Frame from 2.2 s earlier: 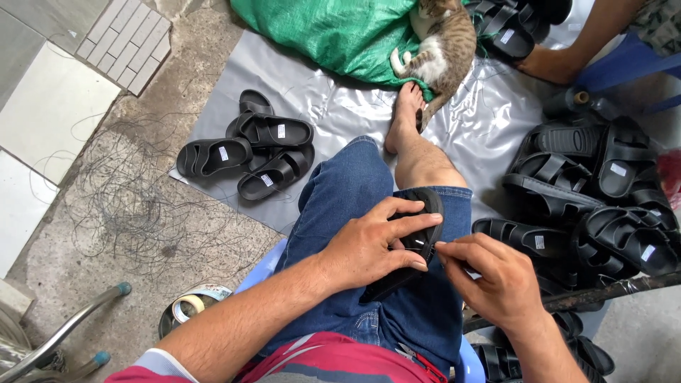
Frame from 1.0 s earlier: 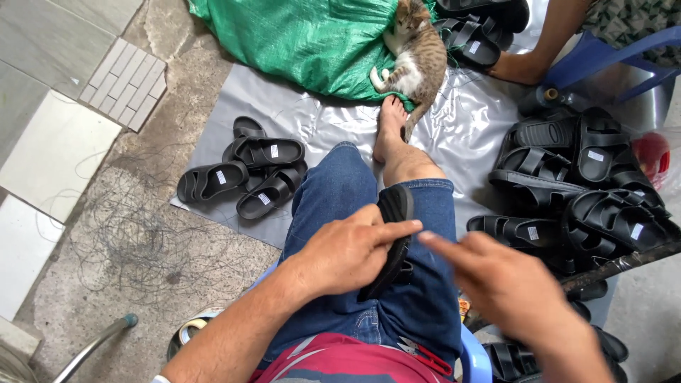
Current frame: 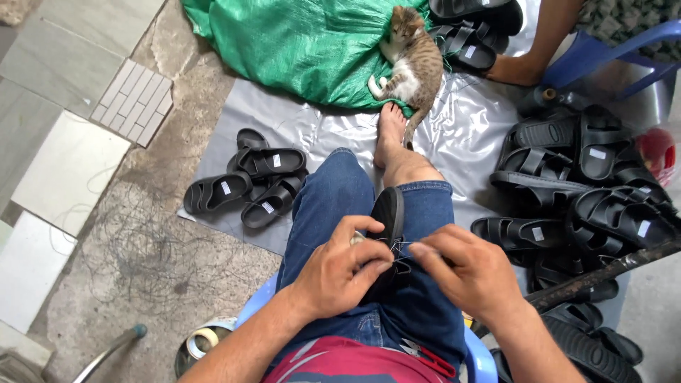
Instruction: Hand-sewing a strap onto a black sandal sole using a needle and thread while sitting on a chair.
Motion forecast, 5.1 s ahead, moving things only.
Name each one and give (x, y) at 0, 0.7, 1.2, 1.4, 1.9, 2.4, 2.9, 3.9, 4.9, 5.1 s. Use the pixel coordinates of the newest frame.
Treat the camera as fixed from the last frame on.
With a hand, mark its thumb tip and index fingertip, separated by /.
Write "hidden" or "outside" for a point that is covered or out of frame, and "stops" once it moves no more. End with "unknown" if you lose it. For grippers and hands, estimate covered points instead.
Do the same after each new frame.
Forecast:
black sandal: (387, 239) (373, 239) (384, 243) (381, 244) (381, 244) (387, 242) (393, 236) (384, 233) (386, 241) (386, 240)
sewing awl needle: (448, 236) (462, 212) (453, 222) (439, 227) (402, 242) (407, 238) (413, 237) (407, 238) (427, 245) (431, 247)
thin sewing thread: (400, 245) (398, 258) (402, 245) (375, 242) hidden hidden hidden (379, 241) (418, 232) (417, 232)
left hand: (384, 263)/(386, 260) (320, 312)/(351, 319) (369, 258)/(390, 232) (307, 237)/(329, 219) (378, 259)/(386, 206) (390, 257)/(398, 213) (400, 254)/(409, 213) (357, 252)/(361, 252) (407, 255)/(410, 212) (407, 242)/(410, 236)
right hand: (415, 253)/(416, 251) (442, 227)/(445, 231) (425, 239)/(435, 249) (447, 246)/(430, 248) (435, 257)/(401, 239) (441, 253)/(410, 236) (443, 249)/(415, 235) (428, 252)/(412, 234) (467, 258)/(438, 217) (447, 260)/(431, 208)

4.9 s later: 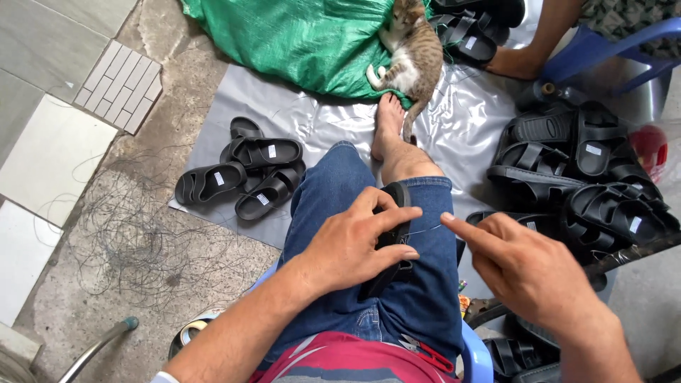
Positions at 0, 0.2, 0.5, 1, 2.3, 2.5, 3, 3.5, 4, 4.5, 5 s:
sewing awl needle: (433, 244) (438, 246) hidden hidden hidden hidden (408, 241) (421, 235) (417, 235) (414, 235) (414, 240)
thin sewing thread: (424, 230) (424, 231) (406, 245) (402, 246) (383, 236) (385, 234) (402, 232) (419, 231) (435, 229) (394, 232) (406, 234)
left hand: (414, 255)/(417, 210) (414, 242)/(417, 235) (397, 244)/(399, 242) (393, 270)/(399, 261) (295, 208)/(324, 200) (297, 199)/(300, 183) (390, 259)/(401, 207) (410, 251)/(417, 203) (408, 251)/(417, 205) (383, 237)/(384, 230) (394, 242)/(409, 236)
right hand: (473, 257)/(444, 215) (453, 259)/(439, 207) (414, 254)/(413, 261) (416, 267)/(415, 268) (460, 211)/(448, 206) (485, 237)/(469, 206) (433, 265)/(409, 239) (445, 254)/(425, 231) (436, 247)/(420, 234) (428, 250)/(419, 235) (423, 258)/(415, 241)

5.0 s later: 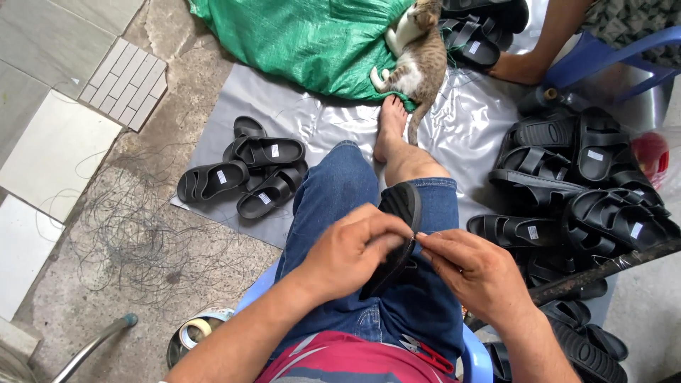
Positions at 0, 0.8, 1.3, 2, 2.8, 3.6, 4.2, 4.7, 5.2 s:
black sandal: (396, 239) (399, 237) (397, 238) (392, 245) (388, 242) (391, 245) (393, 251) (392, 253) (386, 253)
red thread snips: (426, 352) (426, 352) (426, 352) (426, 352) (426, 352) (426, 352) (425, 352) (435, 359) (435, 280)
sewing awl needle: (415, 238) hidden hidden hidden hidden (452, 233) hidden hidden hidden
thin sewing thread: (408, 232) (429, 235) (428, 238) (418, 236) (389, 244) (410, 251) (437, 257) (398, 240) (388, 252)
left hand: (396, 240)/(410, 234) (391, 245)/(416, 214) (415, 257)/(418, 220) (406, 237)/(411, 234) (367, 259)/(374, 265) (378, 247)/(393, 227) (409, 265)/(415, 229) (385, 242)/(384, 241) (373, 246)/(373, 254)
right hand: (424, 256)/(416, 239) (481, 275)/(451, 238) (482, 269)/(451, 231) (421, 251)/(438, 245) (404, 260)/(402, 254) (424, 241)/(428, 248) (415, 356)/(416, 337) (432, 367)/(441, 364) (439, 282)/(434, 267)

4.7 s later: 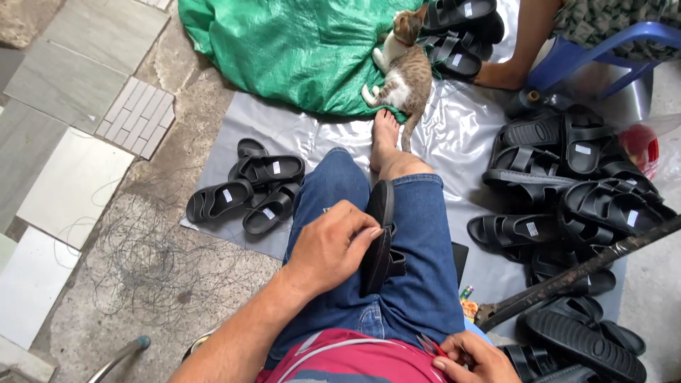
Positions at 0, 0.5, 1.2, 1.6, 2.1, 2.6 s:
black sandal: (381, 239) (374, 238) (374, 238) (374, 238) (374, 238) (437, 240)
red thread snips: (439, 353) (428, 268) (397, 247) (398, 245) (421, 241) (491, 272)
thin sewing thread: (386, 228) (377, 238) (370, 237) (368, 234) hidden hidden
left hand: (375, 231)/(374, 231) (364, 235)/(365, 244) (361, 237)/(363, 248) (368, 238)/(366, 243) (349, 228)/(350, 208) (435, 259)/(447, 253)
right hand: (437, 361)/(446, 358) (431, 269)/(426, 256) (389, 253)/(388, 232) (387, 250)/(386, 232) (411, 248)/(411, 226) (482, 283)/(483, 261)

